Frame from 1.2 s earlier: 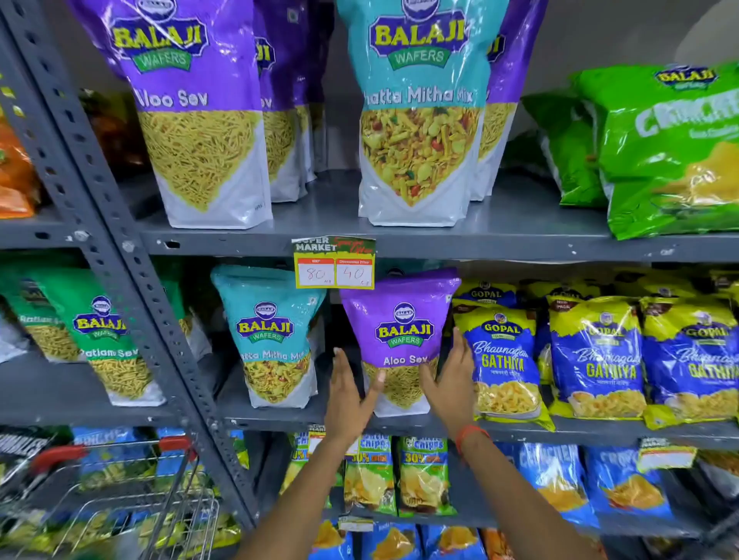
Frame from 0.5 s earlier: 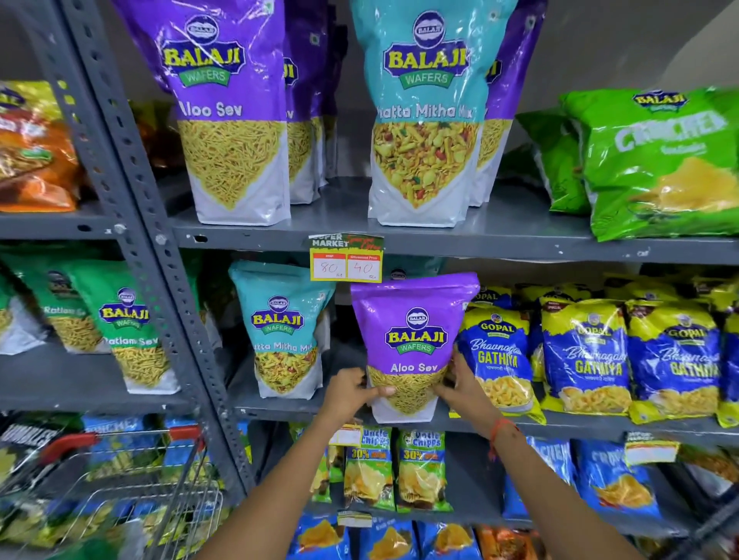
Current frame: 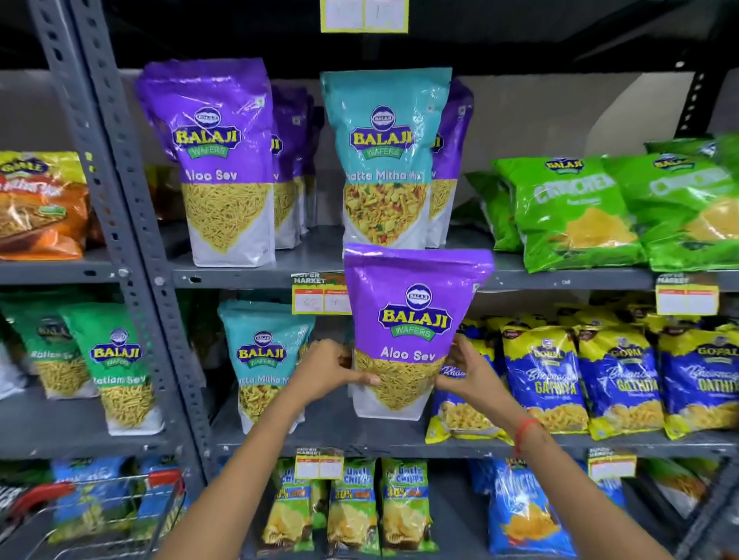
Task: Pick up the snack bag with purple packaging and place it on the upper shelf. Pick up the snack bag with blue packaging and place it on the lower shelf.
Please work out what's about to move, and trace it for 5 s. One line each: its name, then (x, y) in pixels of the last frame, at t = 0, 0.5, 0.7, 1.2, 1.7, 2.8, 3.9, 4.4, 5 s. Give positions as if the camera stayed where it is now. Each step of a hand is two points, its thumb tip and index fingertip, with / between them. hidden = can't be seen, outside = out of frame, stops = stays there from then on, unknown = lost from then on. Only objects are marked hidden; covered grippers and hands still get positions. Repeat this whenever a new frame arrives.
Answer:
purple Balaji Aloo Sev snack bag: (409, 331) (455, 190) (468, 169) (478, 177) stops
teal-blue Balaji Khatta Mitha Mix snack bag: (386, 164) (386, 164) (386, 164) (386, 164) (386, 164) (348, 173) (377, 368) stops
left hand: (381, 379)/(352, 373) (425, 234)/(396, 245) (455, 212)/(411, 230) (464, 210)/(443, 228) (408, 203)/(339, 176) (344, 239)/(332, 237) (366, 417)/(351, 390) (370, 416)/(353, 397) (382, 375)/(358, 381)
right hand: (434, 382)/(435, 341) (491, 248)/(496, 216) (509, 214)/(513, 185) (513, 213)/(525, 187) (434, 219)/(440, 192) (377, 216)/(382, 200) (392, 407)/(400, 376) (389, 408)/(399, 382) (420, 310)/(419, 308)

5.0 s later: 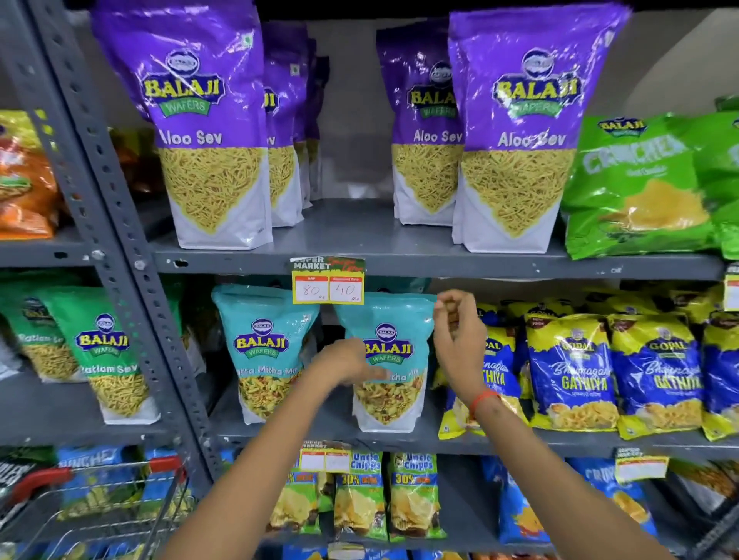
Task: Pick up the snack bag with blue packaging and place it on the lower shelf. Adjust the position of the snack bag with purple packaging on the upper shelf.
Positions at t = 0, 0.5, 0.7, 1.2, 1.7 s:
purple Balaji Aloo Sev snack bag: (525, 129) (525, 129) (521, 139) (495, 143) (445, 141)
left hand: (394, 374)/(368, 379) (467, 177)/(431, 126) (487, 203)/(440, 164) (465, 211)/(459, 208) (418, 212)/(416, 204)
right hand: (440, 302)/(439, 300) (511, 160)/(547, 120) (536, 177)/(578, 159) (508, 175)/(536, 174) (458, 189)/(487, 170)

